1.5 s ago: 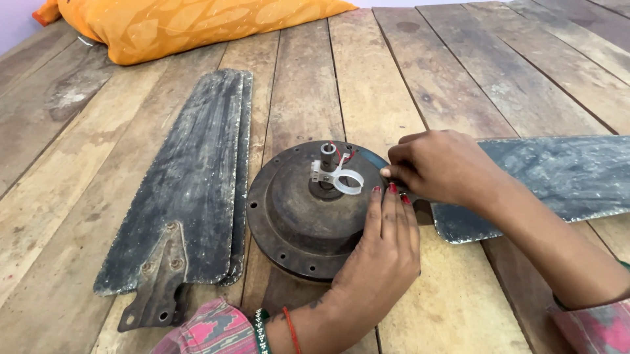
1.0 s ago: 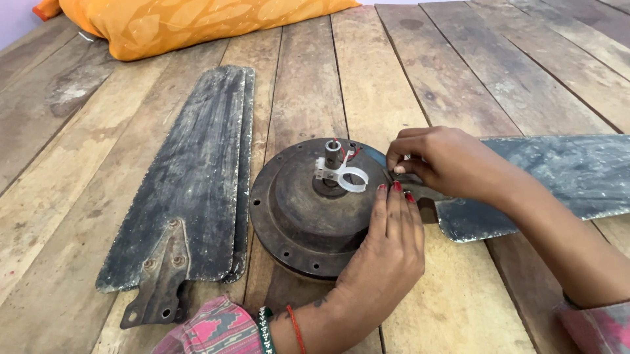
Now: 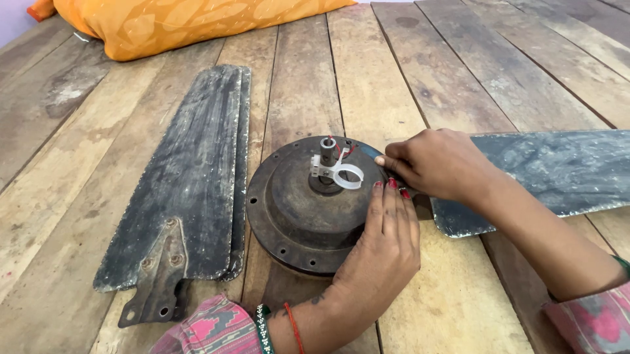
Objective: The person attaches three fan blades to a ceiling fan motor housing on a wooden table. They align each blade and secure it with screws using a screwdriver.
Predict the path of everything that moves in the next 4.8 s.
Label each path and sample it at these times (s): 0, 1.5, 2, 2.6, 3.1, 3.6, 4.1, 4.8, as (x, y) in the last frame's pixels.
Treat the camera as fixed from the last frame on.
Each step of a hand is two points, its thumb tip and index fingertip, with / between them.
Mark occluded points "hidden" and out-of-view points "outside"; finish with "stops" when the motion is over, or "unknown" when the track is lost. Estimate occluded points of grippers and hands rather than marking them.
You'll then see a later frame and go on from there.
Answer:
right hand: (383, 162)/(400, 168) (393, 166)/(389, 154) (390, 165)/(393, 136) (390, 164)/(384, 122) (391, 164)/(372, 126) (389, 162)/(376, 126) (393, 158)/(383, 128) (401, 163)/(398, 155)

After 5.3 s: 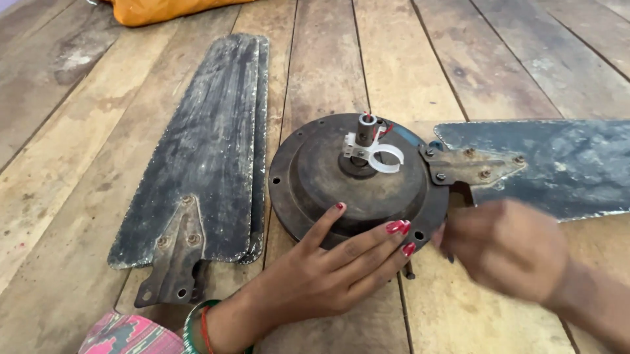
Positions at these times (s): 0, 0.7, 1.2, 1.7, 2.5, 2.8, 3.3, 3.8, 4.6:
dark metal bolt: (409, 271) (409, 271) (409, 271) (409, 271) (409, 271) (409, 271) (409, 271) (409, 271) (423, 271)
left hand: (380, 278)/(404, 251) (384, 289)/(398, 268) (381, 287)/(386, 274) (384, 292)/(365, 289) (384, 293)/(371, 290) (389, 296)/(379, 288) (382, 290)/(386, 278) (377, 283)/(390, 256) (380, 277)/(394, 257)
right hand: (447, 241)/(444, 239) (436, 281)/(413, 268) (437, 280)/(422, 271) (423, 281)/(406, 270) (407, 291)/(398, 279) (402, 291)/(397, 284) (412, 282)/(407, 270) (435, 268)/(418, 258) (448, 269)/(427, 257)

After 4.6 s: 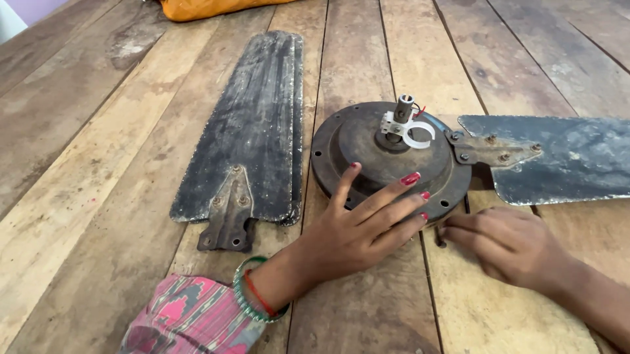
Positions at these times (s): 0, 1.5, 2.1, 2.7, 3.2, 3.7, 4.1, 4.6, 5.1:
round dark fan motor housing: (390, 164) (380, 159) (379, 160) (384, 162) (401, 159) stops
dark worn fan blade with bracket: (248, 135) (248, 135) (248, 135) (248, 135) (248, 135) (255, 131) (248, 129) (248, 130) (202, 113)
dark metal bolt: (440, 238) (446, 192) (441, 191) hidden hidden hidden hidden (413, 156) (413, 156)
left hand: (403, 237)/(417, 220) (400, 232)/(414, 213) (398, 231)/(408, 211) (402, 230)/(412, 207) (245, 98)/(225, 86) (236, 140)/(199, 151) (221, 118)/(222, 139) (212, 121)/(225, 132) (174, 125)/(177, 130)
right hand: (464, 237)/(445, 225) (453, 202)/(441, 194) (458, 208)/(442, 196) (455, 195)/(443, 178) (446, 195)/(450, 183) (413, 195)/(416, 186) (429, 193)/(408, 180) (492, 119)/(488, 118) (414, 228)/(396, 189)

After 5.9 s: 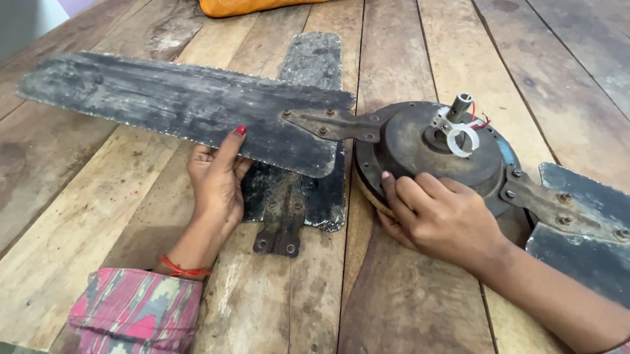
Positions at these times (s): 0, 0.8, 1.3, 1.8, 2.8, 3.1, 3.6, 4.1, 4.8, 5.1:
round dark fan motor housing: (436, 162) (417, 166) (417, 166) (417, 166) (434, 160) (431, 159) (436, 130) stops
dark worn fan blade with bracket: (594, 231) (552, 188) stops
dark worn fan blade with bracket: (197, 106) (257, 14) outside (419, 2) (405, 39) (404, 47) (404, 50) (400, 48) (385, 12) (385, 8)
left hand: (239, 130)/(227, 132) (257, 34)/(255, 47) outside outside/(385, 15) (457, 120)/(453, 126) (448, 136)/(446, 144) (426, 97)/(437, 95) (374, 70)/(356, 95) (367, 68)/(359, 65) (370, 65)/(355, 64)
right hand: (388, 212)/(390, 176) (539, 73)/(546, 59) (453, 36)/(436, 57) (453, 65)/(462, 69) (440, 87)/(437, 99) (434, 96)/(434, 108) (434, 98)/(433, 111) (430, 100)/(433, 120) (449, 86)/(443, 101) (436, 98)/(430, 94)

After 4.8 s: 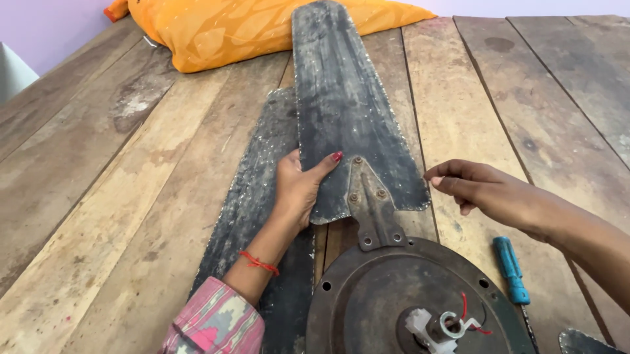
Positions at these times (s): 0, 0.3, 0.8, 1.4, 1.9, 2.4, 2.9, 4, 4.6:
small dark metal screw: hidden (431, 189) (403, 218) (402, 229) (401, 236) (396, 244) hidden (404, 241) hidden
left hand: (335, 157)/(328, 149) (337, 156)/(324, 146) (338, 157)/(314, 149) (342, 157)/(321, 148) (340, 159)/(318, 154) (343, 160)/(310, 152) (342, 159)/(312, 151) stops
right hand: (434, 179)/(429, 189) (418, 199)/(411, 188) (401, 228)/(391, 218) (407, 234)/(401, 225) (404, 241)/(399, 230) (437, 256)/(402, 248) (417, 247)/(405, 239) (409, 238)/(407, 231) (397, 246)/(411, 239)

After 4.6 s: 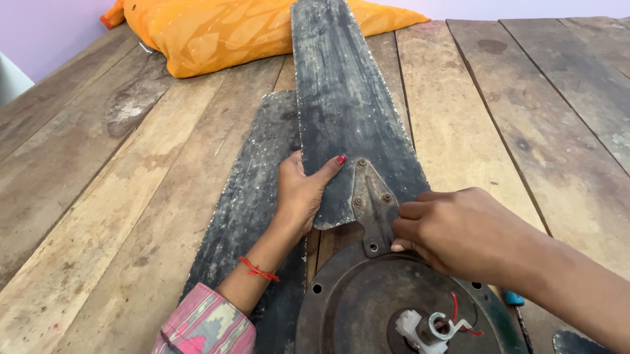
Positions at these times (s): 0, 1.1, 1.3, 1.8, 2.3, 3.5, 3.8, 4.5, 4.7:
round dark fan motor housing: (407, 315) (407, 315) (407, 315) (407, 315) (407, 315) (397, 340) (393, 336) outside outside
dark worn fan blade with bracket: (578, 344) (578, 344) (578, 344) (578, 344) (578, 344) outside outside outside outside
dark worn fan blade with bracket: (345, 112) (345, 111) (346, 111) (348, 109) (347, 107) (335, 143) (324, 147) stops
small dark metal screw: hidden hidden (403, 237) hidden hidden (385, 239) stops
left hand: (342, 158)/(317, 151) (342, 157)/(314, 148) (342, 156)/(304, 150) (345, 156)/(302, 150) (343, 154)/(326, 145) (324, 153)/(313, 151) (310, 153)/(293, 153) stops
right hand: (399, 246)/(413, 239) (417, 247)/(412, 234) (405, 247)/(407, 229) (412, 239)/(411, 229) (398, 241)/(403, 226) outside outside/(438, 345) outside outside

